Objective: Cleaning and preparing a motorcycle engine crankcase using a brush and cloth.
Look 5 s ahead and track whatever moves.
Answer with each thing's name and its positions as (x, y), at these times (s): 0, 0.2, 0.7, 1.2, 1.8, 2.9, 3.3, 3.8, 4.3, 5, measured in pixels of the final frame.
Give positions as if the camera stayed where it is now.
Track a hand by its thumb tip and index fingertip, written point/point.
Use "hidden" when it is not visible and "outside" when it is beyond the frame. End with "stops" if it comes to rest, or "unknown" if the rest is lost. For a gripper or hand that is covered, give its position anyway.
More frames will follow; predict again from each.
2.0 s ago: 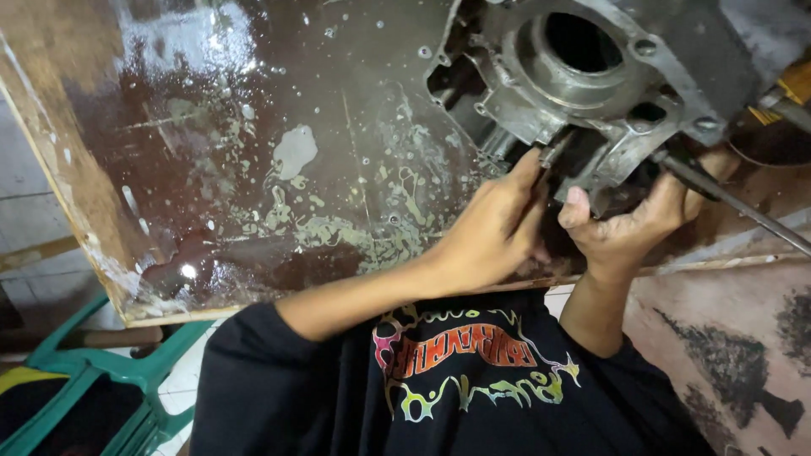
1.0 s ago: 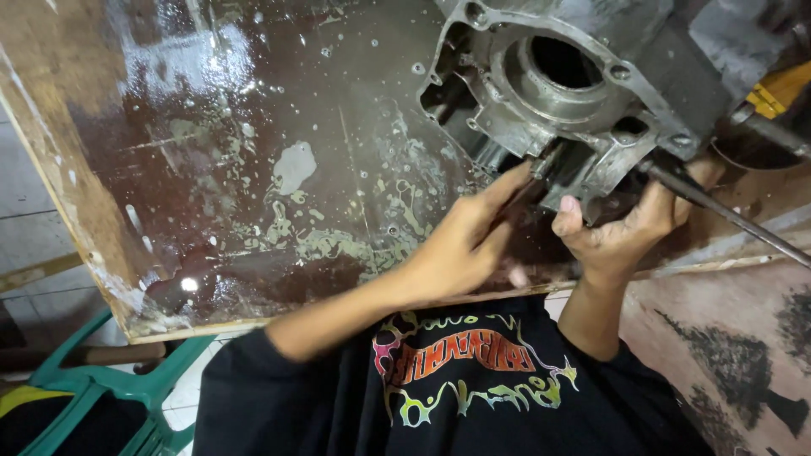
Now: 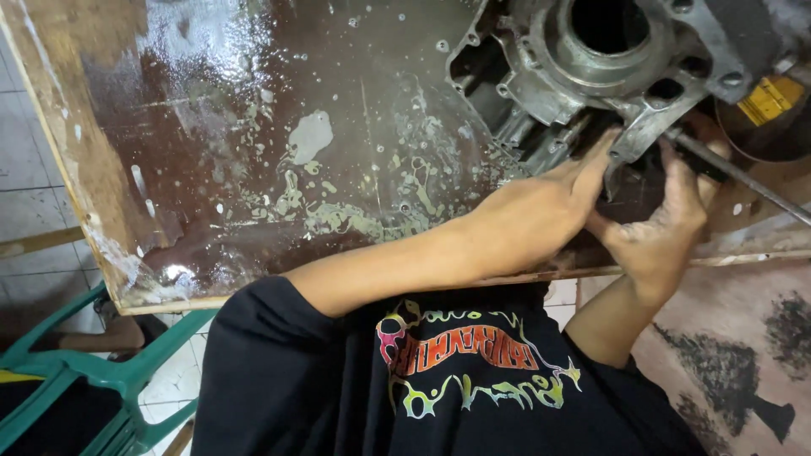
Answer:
grey metal engine crankcase: (608, 57) (590, 61) (586, 68) (581, 52) (588, 51) outside outside outside outside outside
folded dark sandpaper piece: hidden hidden hidden hidden hidden (568, 247) (549, 185) (572, 173) (596, 154) (647, 164)
left hand: (565, 214)/(602, 134) (543, 225)/(582, 161) (536, 193)/(585, 163) (530, 191)/(567, 156) (552, 172)/(572, 136) outside outside outside outside outside
right hand: (574, 198)/(648, 144) (567, 196)/(647, 151) (575, 196)/(655, 147) (584, 188)/(652, 144) (592, 200)/(660, 145) (559, 232)/(577, 232) (548, 184)/(552, 176) (571, 178)/(573, 166) (595, 159)/(590, 153) (632, 168)/(686, 133)

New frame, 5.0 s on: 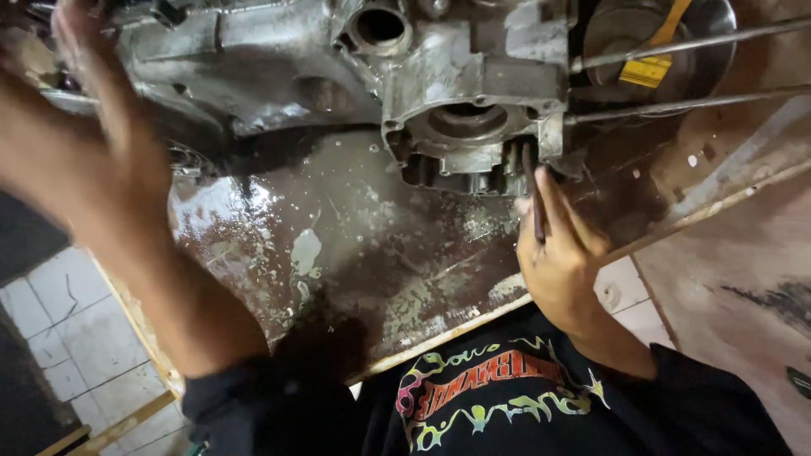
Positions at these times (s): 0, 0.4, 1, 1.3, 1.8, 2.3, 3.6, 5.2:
grey metal engine crankcase: (367, 82) (365, 81) (362, 79) (365, 85) (363, 90) (366, 103) (357, 92) (356, 99)
folded dark sandpaper piece: (533, 196) (531, 166) (514, 178) (518, 188) (508, 172) (510, 186) (503, 182) (625, 182)
right hand: (530, 200)/(541, 168) (525, 176)/(539, 133) (527, 208)/(522, 143) (527, 203)/(523, 157) (510, 194)/(512, 148) (515, 201)/(514, 166) (511, 197)/(507, 164) (610, 185)/(599, 159)

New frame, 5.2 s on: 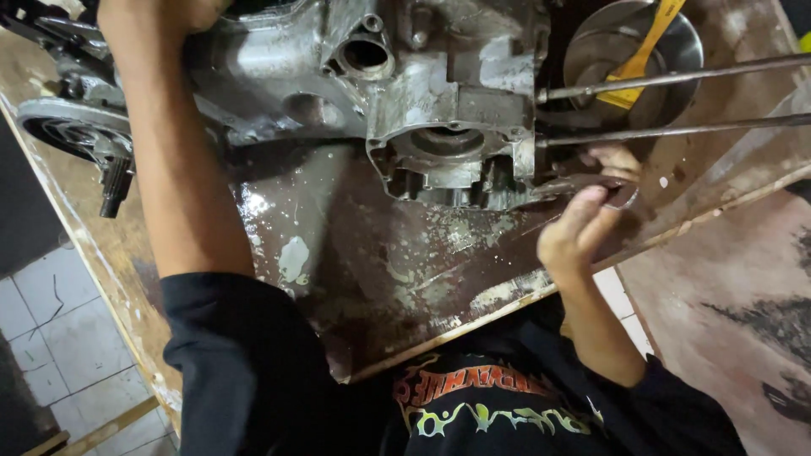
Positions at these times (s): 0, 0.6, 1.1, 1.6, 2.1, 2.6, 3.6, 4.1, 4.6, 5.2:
grey metal engine crankcase: (352, 99) (363, 98) (371, 102) (357, 104) (370, 89) (337, 92) (318, 84) (295, 56) (300, 68) (298, 76)
folded dark sandpaper piece: (611, 191) (597, 172) (624, 110) (597, 117) (609, 123) (595, 50) (564, 78) outside (660, 77) (610, 47)
right hand: (597, 193)/(587, 168) (581, 165)/(613, 135) (570, 135)/(602, 119) (583, 120)/(615, 86) (583, 115)/(618, 85) (572, 59)/(583, 32) (551, 70)/(559, 41) outside (644, 75)/(655, 57) (601, 80)/(608, 71)

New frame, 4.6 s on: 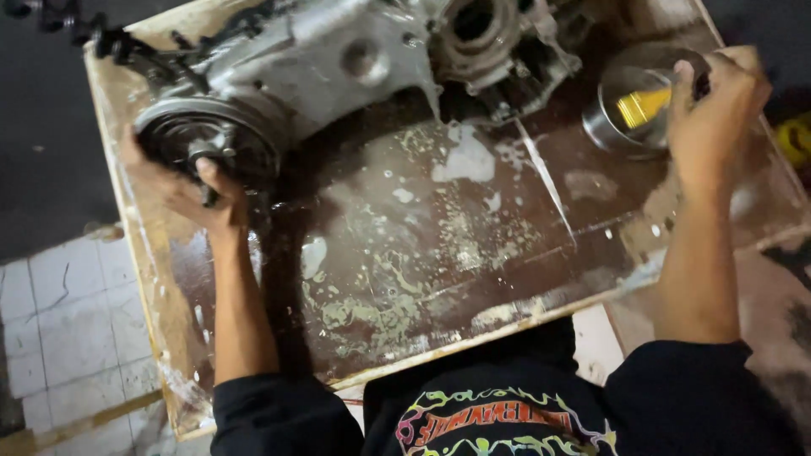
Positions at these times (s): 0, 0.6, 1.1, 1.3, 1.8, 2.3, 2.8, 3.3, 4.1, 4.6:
grey metal engine crankcase: (387, 51) (390, 47) (390, 37) (392, 38) (393, 35) (395, 40) (389, 39) (394, 46) stops
folded dark sandpaper piece: (701, 84) (649, 78) hidden hidden hidden hidden (493, 123) (480, 90) (459, 106) (520, 105)
left hand: (201, 173)/(136, 151) (204, 160)/(125, 136) (207, 169)/(127, 162) (208, 165)/(127, 147) (206, 159)/(126, 136) (210, 164)/(133, 143) (208, 162)/(120, 150) (213, 163)/(130, 146) (213, 206)/(155, 145) outside
right hand: (687, 80)/(696, 67) (639, 105)/(646, 99) (491, 122)/(493, 110) (474, 127)/(482, 116) (487, 118)/(478, 100) (480, 139)/(484, 136) (516, 147)/(488, 122) (491, 100)/(485, 76) (481, 131)/(468, 109) (530, 130)/(520, 111)

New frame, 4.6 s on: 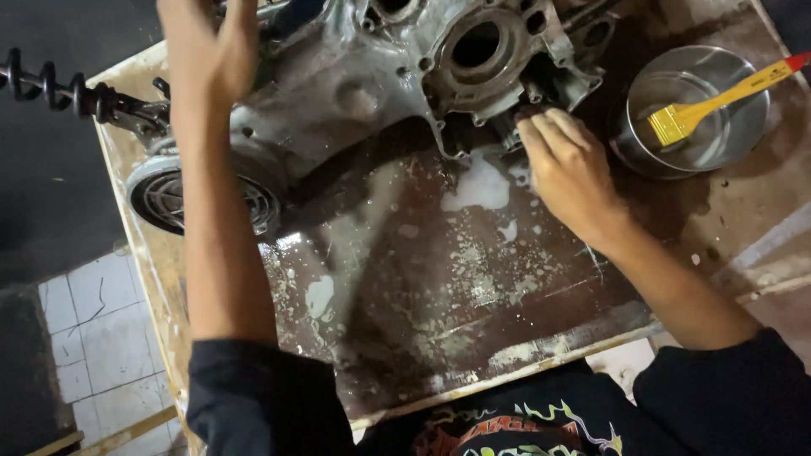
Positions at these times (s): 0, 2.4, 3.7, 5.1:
grey metal engine crankcase: (378, 73) hidden (405, 68) hidden
folded dark sandpaper piece: (526, 117) (481, 128) (564, 130) (532, 157)
right hand: (538, 143)/(525, 123) (492, 151)/(482, 137) (566, 147)/(557, 125) (536, 163)/(537, 153)

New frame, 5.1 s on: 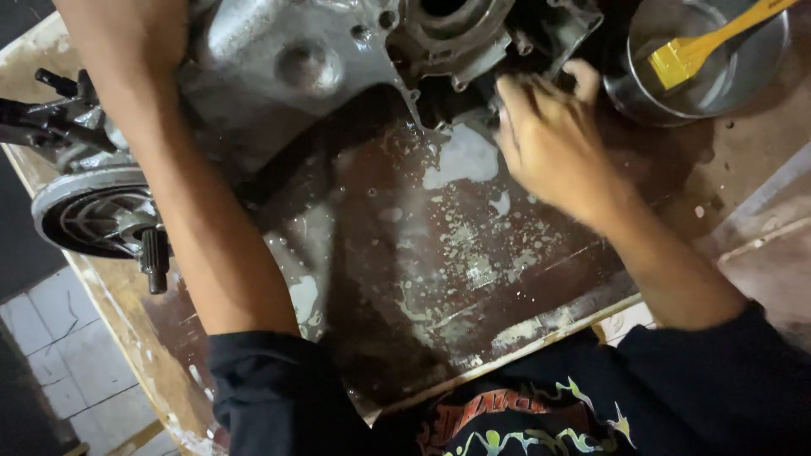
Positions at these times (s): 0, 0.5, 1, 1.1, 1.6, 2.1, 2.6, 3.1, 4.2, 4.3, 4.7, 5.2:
grey metal engine crankcase: hidden hidden hidden (335, 26) (322, 21) (318, 16) (316, 15) (321, 10) outside outside outside (303, 8)
folded dark sandpaper piece: (498, 104) (450, 91) (448, 91) (441, 90) (426, 97) (425, 88) (434, 122) (424, 107) (404, 94) (420, 110) (408, 60) (420, 94)
right hand: (503, 111)/(503, 98) (446, 123)/(472, 123) (455, 121)/(451, 97) (449, 122)/(446, 105) (445, 128)/(426, 99) (435, 105)/(434, 73) (439, 112)/(434, 102) (438, 134)/(420, 99) (422, 122)/(414, 109) (449, 130)/(429, 83) (427, 99)/(429, 116) (429, 123)/(442, 121)

